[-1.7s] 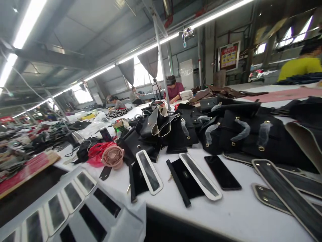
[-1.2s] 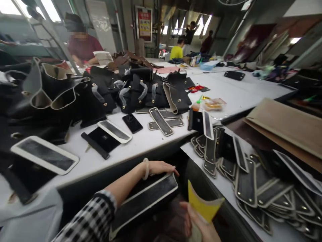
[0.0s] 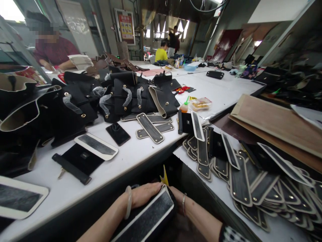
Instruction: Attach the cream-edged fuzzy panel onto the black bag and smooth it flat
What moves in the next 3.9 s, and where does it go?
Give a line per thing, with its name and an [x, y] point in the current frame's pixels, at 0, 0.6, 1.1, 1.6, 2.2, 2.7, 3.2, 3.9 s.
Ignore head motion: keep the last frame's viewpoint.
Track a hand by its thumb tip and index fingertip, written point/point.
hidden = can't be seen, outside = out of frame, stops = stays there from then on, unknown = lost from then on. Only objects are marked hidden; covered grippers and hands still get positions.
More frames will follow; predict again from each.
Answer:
black handbag with cream-edged bottom panel: [147, 218] [150, 213] [150, 216] [149, 215] [151, 213] [154, 215] [143, 229] [139, 231]
yellow scraper with curved blade: [165, 180] [156, 177] [173, 167] [178, 180] [172, 183] [173, 188] [175, 194] [167, 187]
left hand: [164, 184]/[171, 192] [162, 183]/[168, 194] [162, 184]/[168, 186] [161, 188]/[156, 168] [161, 187]/[166, 175] [161, 188]/[168, 181] [157, 188]/[162, 187] outside/[100, 240]
right hand: [160, 178]/[158, 188] [162, 180]/[160, 187] [168, 174]/[175, 182] [169, 169]/[176, 174] [160, 173]/[169, 174] [160, 176]/[170, 178] [161, 180]/[169, 184] [160, 177]/[157, 178]

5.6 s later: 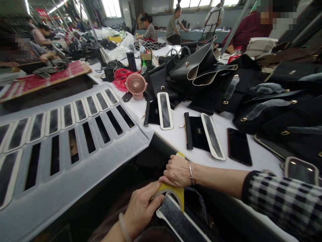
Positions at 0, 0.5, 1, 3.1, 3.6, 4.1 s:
black handbag with cream-edged bottom panel: [181, 222] [185, 228] [198, 241] outside outside outside
yellow scraper with curved blade: [175, 190] [179, 196] [190, 221] [156, 230] [157, 225] [158, 224]
left hand: [164, 197]/[166, 186] [165, 198]/[169, 190] [165, 185]/[174, 189] unknown
right hand: [160, 179]/[171, 177] [163, 181]/[174, 183] [179, 193]/[187, 205] [157, 216]/[138, 216] [158, 212]/[139, 210] [160, 212]/[139, 210]

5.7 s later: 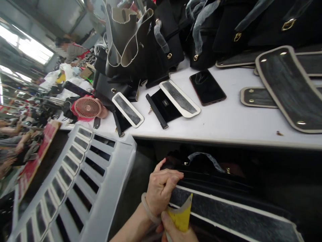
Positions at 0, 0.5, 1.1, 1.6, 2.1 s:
black handbag with cream-edged bottom panel: [229, 208] [227, 236] [216, 224] [203, 219] [204, 212]
yellow scraper with curved blade: hidden [178, 233] [296, 216] [206, 121] [231, 130]
left hand: [177, 175]/[186, 181] [151, 169]/[167, 162] [157, 197]/[162, 177] [156, 192]/[164, 175] [163, 181]/[171, 172]

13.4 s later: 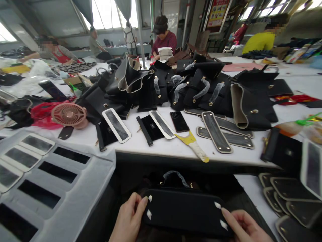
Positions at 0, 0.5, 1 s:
black handbag with cream-edged bottom panel: [185, 212] [180, 208] [182, 207]

